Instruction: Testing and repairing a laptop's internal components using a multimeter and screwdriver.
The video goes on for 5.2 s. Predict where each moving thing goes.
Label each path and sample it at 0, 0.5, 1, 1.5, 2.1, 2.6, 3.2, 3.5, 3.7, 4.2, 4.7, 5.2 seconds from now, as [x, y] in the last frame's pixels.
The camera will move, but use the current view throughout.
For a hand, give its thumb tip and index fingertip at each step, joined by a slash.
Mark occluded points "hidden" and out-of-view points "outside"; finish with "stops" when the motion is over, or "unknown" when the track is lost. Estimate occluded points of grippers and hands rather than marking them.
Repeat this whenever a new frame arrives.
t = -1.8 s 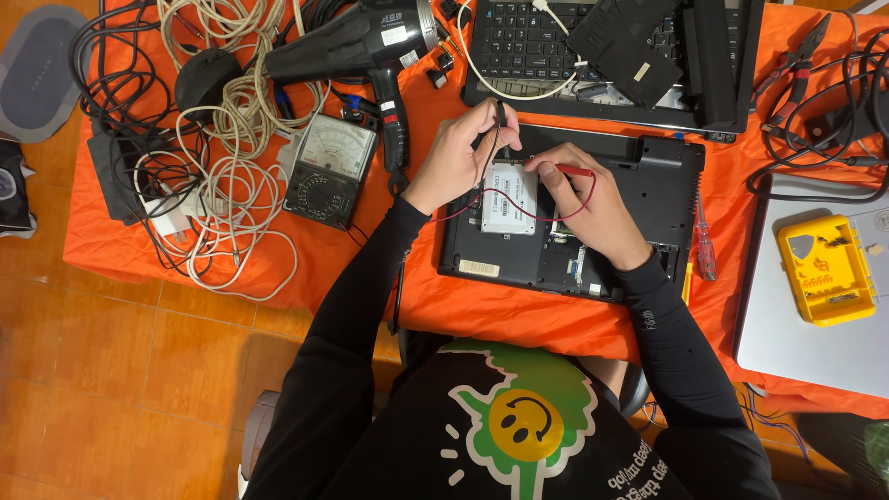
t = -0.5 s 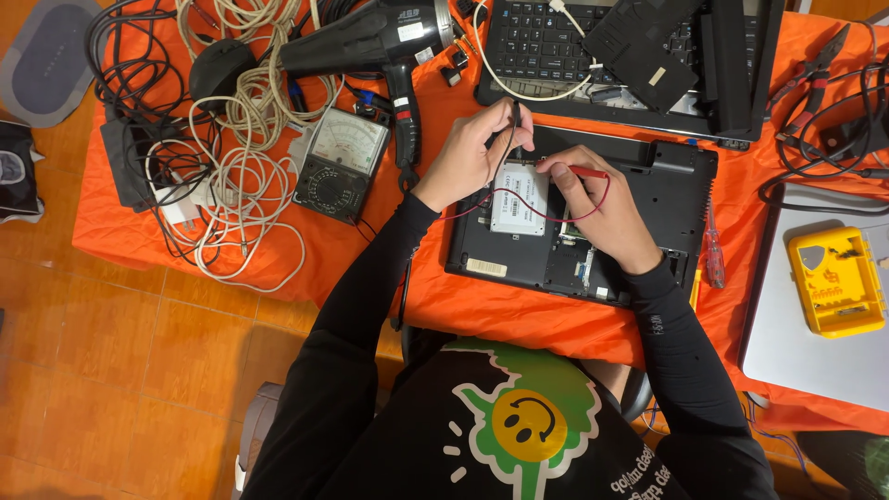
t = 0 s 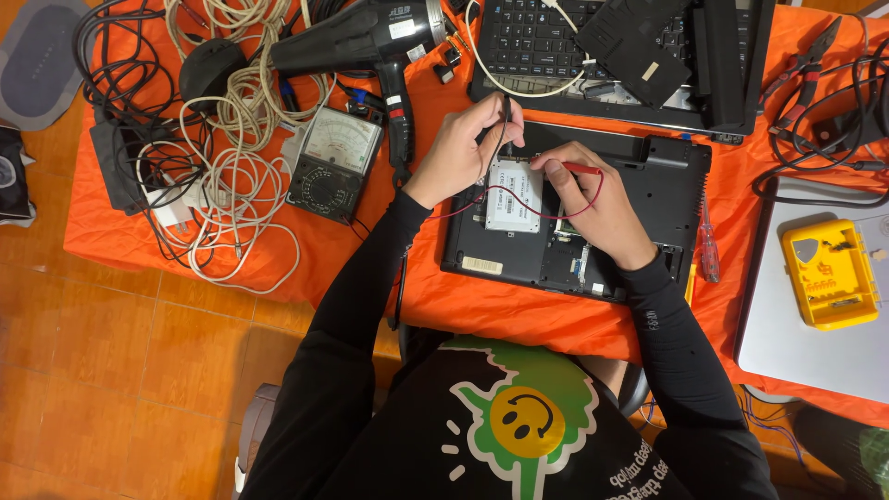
red multimeter probe: [575, 168] [576, 166] [578, 166] [578, 165] [583, 159] [579, 161] [529, 141] [172, 148] [94, 141] [219, 181] stops
black multimeter probe: [507, 115] [507, 113] [506, 112] [503, 111] [507, 106] [530, 135] hidden hidden hidden hidden hidden hidden
silver drive in metal caddy: [514, 196] [514, 196] [514, 196] [514, 196] [514, 196] [514, 196] [514, 196] [514, 196] [514, 196] [514, 196] [514, 196] [573, 139]
left hand: [512, 125]/[515, 123] [513, 125]/[516, 121] [511, 123]/[513, 122] [507, 119]/[511, 117] [511, 112]/[516, 111] [532, 148]/[558, 143] [501, 149]/[505, 136] [206, 79]/[186, 74] [125, 74]/[108, 65] [191, 148]/[164, 92] [540, 183]/[500, 118] [576, 162]/[544, 80]
right hand: [549, 162]/[538, 166] [549, 162]/[537, 166] [550, 163]/[540, 168] [551, 161]/[541, 166] [554, 154]/[542, 157] [550, 163]/[552, 145] [550, 163]/[562, 123] [531, 153]/[535, 126] [537, 151]/[538, 129] [574, 126]/[568, 107] [652, 97]/[642, 79] [609, 128]/[607, 94]

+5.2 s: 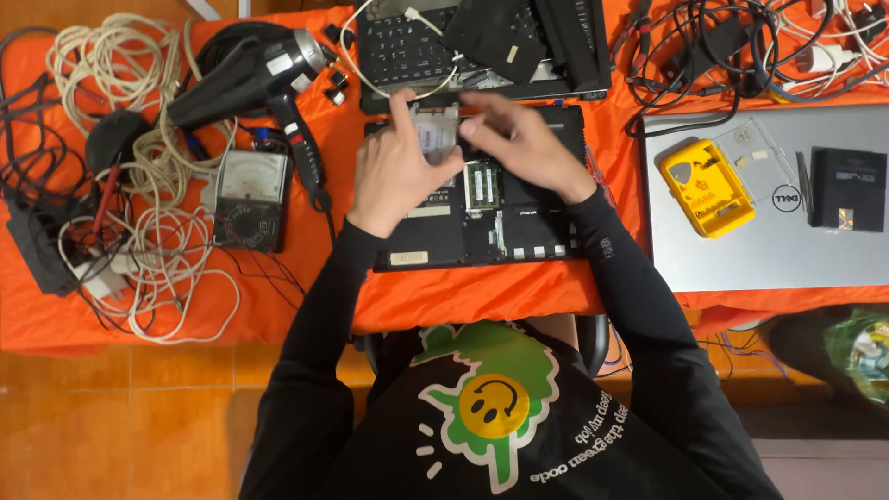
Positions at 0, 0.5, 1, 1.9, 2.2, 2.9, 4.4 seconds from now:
silver drive in metal caddy: [436, 133] [416, 131] [298, 251] [331, 283] [335, 282] [363, 240] [425, 97]
left hand: [456, 158]/[411, 96] [608, 378]/[620, 322] [606, 363]/[606, 334] [598, 387]/[596, 354] [600, 386]/[603, 351] [601, 394]/[610, 367] [424, 128]/[431, 78]
right hand: [470, 124]/[464, 99] [437, 125]/[424, 120] [313, 255]/[300, 233] [346, 293]/[343, 275] [348, 288]/[352, 275] [382, 232]/[378, 228] [423, 180]/[465, 72]

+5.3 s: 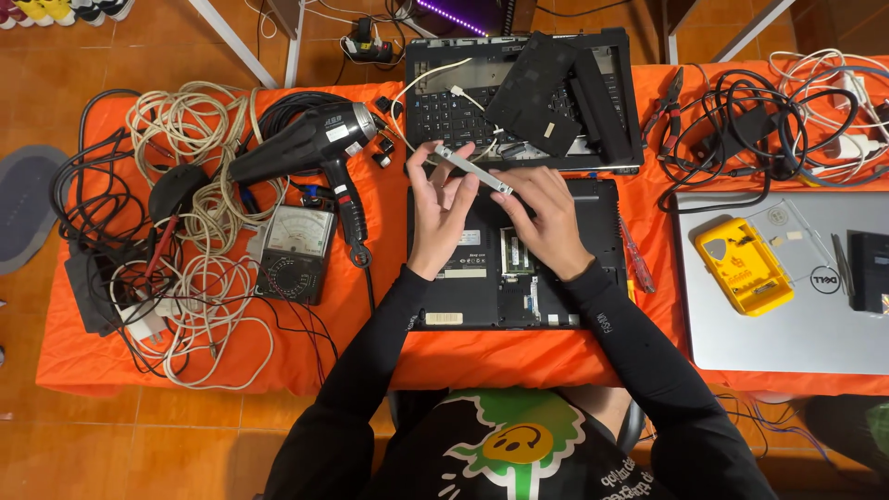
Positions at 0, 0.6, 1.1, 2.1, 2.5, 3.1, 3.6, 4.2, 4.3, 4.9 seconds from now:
silver drive in metal caddy: [471, 169] [462, 167] [463, 160] [488, 159] [477, 169] [463, 177] [460, 165] [465, 165] stops
yellow and red screwdriver: [631, 287] [631, 287] [631, 287] [631, 287] [631, 287] [631, 287] [631, 287] [631, 287] [631, 287] [648, 279]
left hand: [469, 179]/[441, 144] [440, 164]/[439, 145] [490, 196]/[441, 130] [485, 189]/[440, 137] [478, 185]/[444, 145] [466, 181]/[439, 140] [464, 171]/[444, 134] stops
right hand: [494, 197]/[495, 175] [500, 191]/[505, 175] [500, 194]/[507, 178] [514, 182]/[521, 169] [501, 197]/[512, 181] [489, 225]/[498, 190] [661, 265]/[678, 256] [646, 281]/[666, 272] [647, 282]/[666, 275] [646, 273]/[667, 266]

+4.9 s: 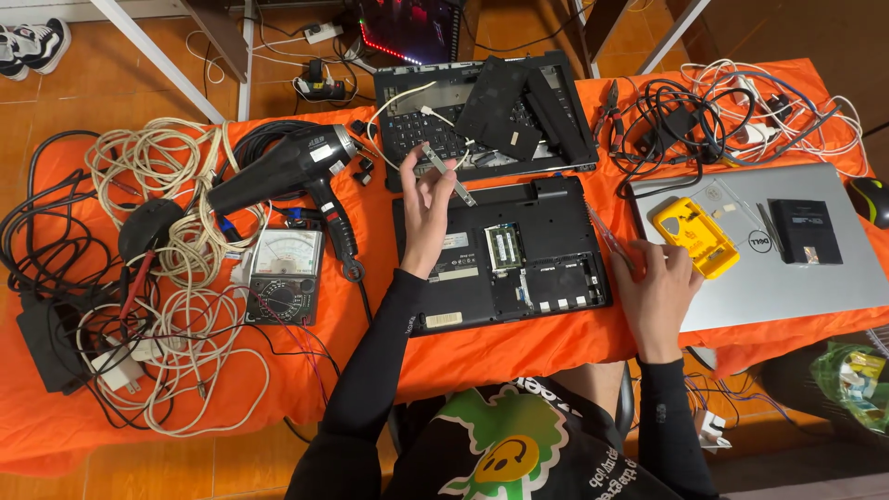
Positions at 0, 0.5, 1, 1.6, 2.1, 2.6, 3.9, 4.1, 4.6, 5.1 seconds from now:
silver drive in metal caddy: [447, 175] [448, 176] [455, 175] [445, 179] [442, 183] [446, 181] [452, 191] stops
yellow and red screwdriver: [618, 261] [625, 245] [630, 87] [598, 63] [586, 76] [560, 76] stops
left hand: [446, 176]/[425, 146] [447, 175]/[427, 147] [453, 174]/[435, 143] [452, 178]/[433, 145] [443, 175]/[436, 150] [455, 183]/[435, 151] [462, 191]/[439, 160] stops
right hand: [615, 259]/[632, 251] [627, 250]/[639, 248] [632, 86]/[631, 78] [588, 89]/[604, 50] [573, 105]/[586, 54] [556, 93]/[572, 80] [557, 100]/[563, 74] [553, 102]/[566, 88] [559, 97]/[569, 88] [555, 95]/[569, 85]

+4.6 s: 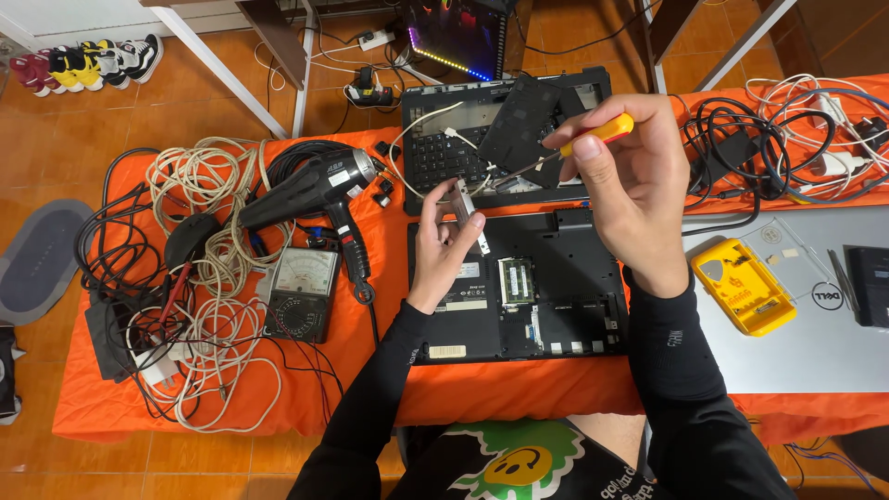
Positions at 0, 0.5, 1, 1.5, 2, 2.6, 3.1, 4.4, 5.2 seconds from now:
yellow and red screwdriver: [574, 144] [569, 144] [547, 151] [555, 146] [520, 167] [513, 176] [522, 175] [517, 165] [517, 166]
left hand: [480, 220]/[456, 183] [479, 222]/[456, 184] [485, 226]/[460, 184] [485, 225]/[461, 185] [486, 227]/[462, 192] [491, 230]/[468, 193] stops
right hand: [581, 141]/[594, 130] [577, 138]/[594, 127] [549, 143]/[557, 133] [557, 140]/[570, 132] [512, 172]/[526, 141] [502, 184]/[513, 158] [524, 167]/[523, 160] [513, 171]/[503, 139] [505, 181]/[509, 145]

